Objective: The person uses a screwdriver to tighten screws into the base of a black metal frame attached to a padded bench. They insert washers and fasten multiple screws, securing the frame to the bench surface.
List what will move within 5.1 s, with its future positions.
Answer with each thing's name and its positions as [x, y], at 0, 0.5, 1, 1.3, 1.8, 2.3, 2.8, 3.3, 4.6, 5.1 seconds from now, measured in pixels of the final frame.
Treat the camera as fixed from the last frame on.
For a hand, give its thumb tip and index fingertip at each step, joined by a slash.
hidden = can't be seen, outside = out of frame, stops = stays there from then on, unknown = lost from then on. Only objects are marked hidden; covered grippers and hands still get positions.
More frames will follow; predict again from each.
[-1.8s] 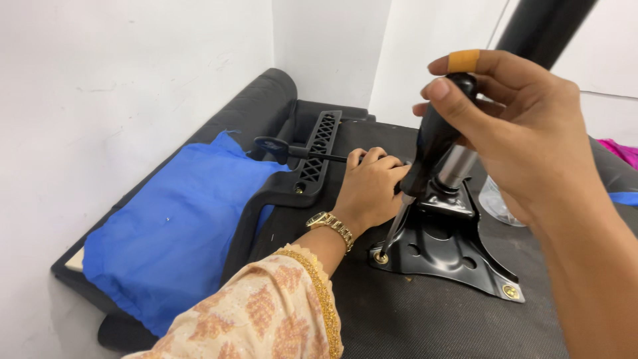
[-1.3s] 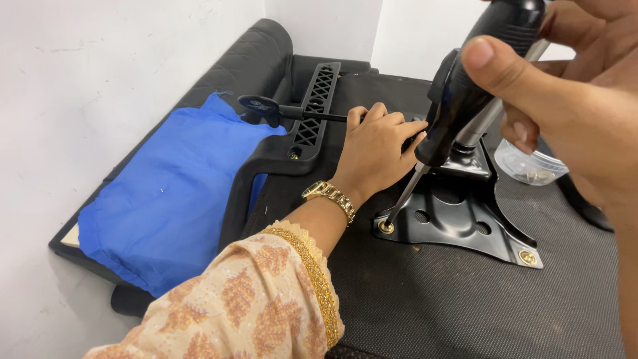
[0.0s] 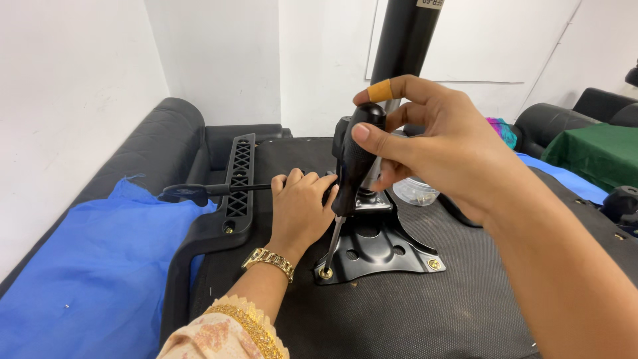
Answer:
black-handled screwdriver: [347, 197] [337, 197] [332, 198] [335, 193] [331, 191] [338, 193] [339, 190] [345, 193] [340, 196] [344, 199]
left hand: [336, 187]/[335, 180] [334, 194]/[334, 181] [336, 178]/[347, 182] [334, 166]/[354, 173] [327, 168]/[341, 185] [332, 171]/[364, 193] [326, 167]/[358, 197] [329, 171]/[359, 200] [325, 175]/[348, 214] [330, 177]/[356, 212]
right hand: [355, 130]/[360, 106] [349, 136]/[331, 101] [340, 142]/[331, 105] [335, 136]/[321, 97] [330, 137]/[327, 93] [325, 135]/[323, 83] [317, 105]/[316, 86] [319, 61]/[318, 72] [321, 49]/[293, 65] [325, 59]/[337, 62]

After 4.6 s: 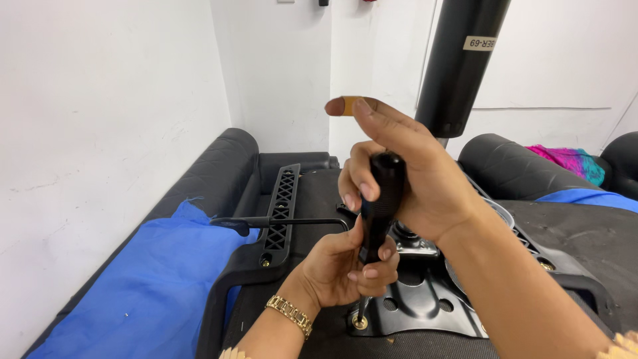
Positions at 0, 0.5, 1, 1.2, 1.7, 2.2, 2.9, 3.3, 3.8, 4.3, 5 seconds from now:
black-handled screwdriver: [373, 239] [378, 242] [371, 250] [366, 250] [375, 248] [373, 250] [378, 249] [381, 246] [373, 247] stops
brass screw with washer: [360, 322] [354, 323] [354, 319] [354, 317] [353, 315] [353, 317] [345, 318] [353, 318] [346, 318] [338, 321] [341, 321]
left hand: [360, 213]/[382, 256] [366, 216]/[391, 255] [355, 219]/[400, 262] [361, 222]/[376, 267] [367, 227]/[390, 264] [367, 234]/[390, 264] [373, 234]/[388, 270] [373, 234]/[395, 268] [376, 238]/[388, 272] [378, 241]/[381, 269] [378, 235]/[372, 269]
right hand: [355, 102]/[331, 112] [360, 107]/[374, 106] [330, 134]/[324, 117] [321, 119]/[334, 108] [359, 124]/[322, 131] [350, 135]/[346, 108] [368, 136]/[344, 121] [378, 133]/[383, 111] [355, 139]/[346, 108] [352, 133]/[336, 107] [369, 135]/[373, 103]

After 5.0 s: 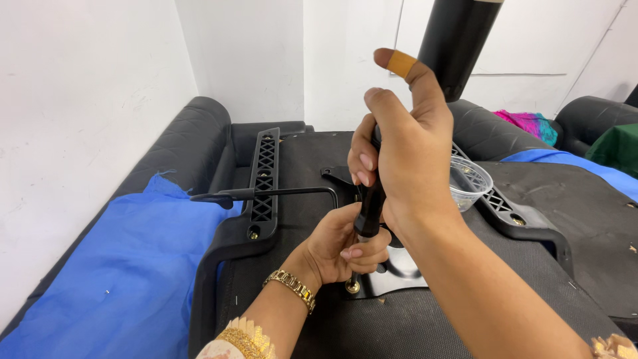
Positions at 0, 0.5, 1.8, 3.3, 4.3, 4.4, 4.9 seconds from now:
black-handled screwdriver: [370, 213] [369, 213] [392, 224] [630, 295] [612, 299] stops
clear plastic tub: [466, 183] [466, 183] [466, 183] [466, 183] [481, 193] [489, 194] [497, 201]
left hand: [373, 202]/[370, 235] [371, 203]/[383, 229] [387, 207]/[397, 237] [497, 180]/[478, 166] [503, 199]/[499, 211] [502, 191]/[503, 203] [503, 208]/[512, 214]
right hand: [374, 93]/[374, 58] [382, 88]/[392, 69] [437, 104]/[405, 153] [517, 283]/[517, 263] [539, 216]/[536, 189] [546, 207]/[539, 183] [463, 215]/[459, 213]

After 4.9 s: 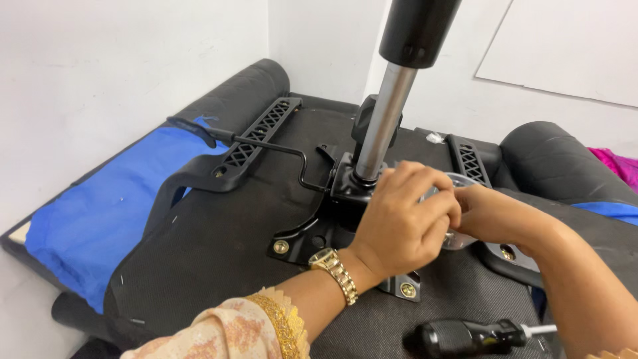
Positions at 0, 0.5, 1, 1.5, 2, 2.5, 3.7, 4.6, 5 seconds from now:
clear plastic tub: [451, 209] [417, 186] [423, 202] [438, 213] [438, 213] [450, 212] [456, 239] [528, 174] [588, 272]
brass screw with washer: hidden hidden [444, 178] [445, 166] [434, 160] [503, 150] hidden hidden hidden
left hand: [441, 212]/[448, 221] [432, 214]/[441, 225] [426, 173]/[430, 164] [442, 156]/[443, 178] [423, 146]/[436, 174] [430, 198]/[429, 173] [444, 233]/[447, 226] [597, 151]/[578, 151] [610, 241]/[594, 240]
right hand: [438, 225]/[436, 223] [447, 233]/[451, 229] [449, 181]/[458, 159] [439, 170]/[442, 142] [430, 164]/[425, 154] [517, 146]/[512, 143] [460, 191]/[459, 180] [566, 167]/[572, 159] [614, 253]/[618, 247]

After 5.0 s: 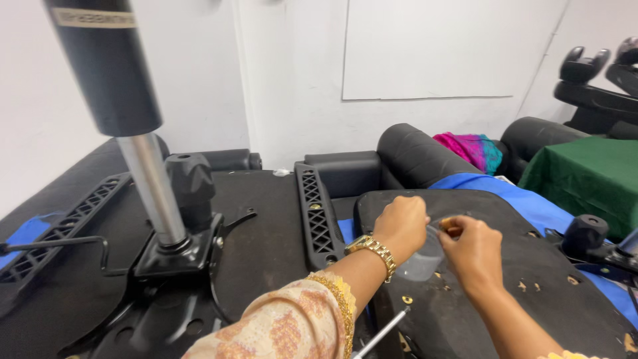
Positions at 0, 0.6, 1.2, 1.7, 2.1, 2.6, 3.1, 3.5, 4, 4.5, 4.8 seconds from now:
clear plastic tub: [421, 253] [457, 282] stops
brass screw with washer: hidden hidden [288, 180] [286, 184] [276, 190] [274, 193] [274, 195] [270, 196] stops
brass screw with washer: hidden [431, 226] [289, 195] [169, 169] hidden hidden hidden hidden hidden hidden hidden
left hand: [429, 220]/[421, 222] [430, 218]/[426, 225] [257, 179]/[262, 214] [151, 155]/[173, 165] [151, 158]/[159, 165] [183, 193]/[183, 193] stops
right hand: [438, 228]/[441, 221] [472, 242]/[482, 237] [286, 182]/[291, 178] [289, 182]/[289, 183] [278, 187]/[279, 187] [277, 188]/[277, 191] [277, 192]/[276, 194] [270, 192]/[272, 193] stops

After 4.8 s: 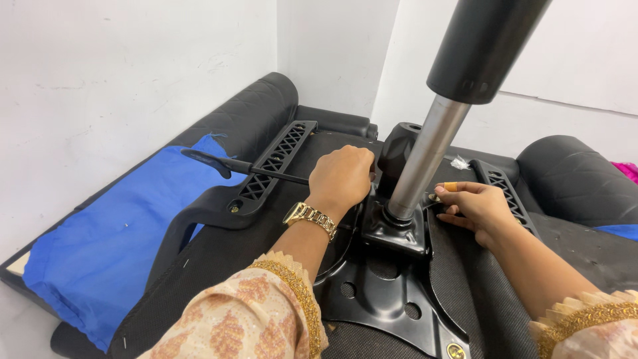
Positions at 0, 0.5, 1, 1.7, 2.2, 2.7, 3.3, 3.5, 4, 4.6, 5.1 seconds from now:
black-handled screwdriver: hidden hidden hidden hidden hidden hidden outside outside outside [570, 166] [513, 146]
left hand: [368, 173]/[365, 173] [362, 173]/[364, 174] [362, 170]/[363, 171] [372, 181]/[366, 179] [375, 181]/[369, 178] [337, 111]/[338, 116] [446, 183]/[442, 174] [493, 223]/[491, 212] [478, 279]/[465, 269] [451, 231]/[452, 211] [465, 221]/[451, 170]
right hand: [438, 190]/[439, 191] [435, 190]/[435, 190] [433, 190]/[434, 191] [438, 195]/[439, 191] [444, 189]/[445, 195] [484, 266]/[459, 233] outside outside outside [607, 157]/outside [524, 133]/[608, 79]

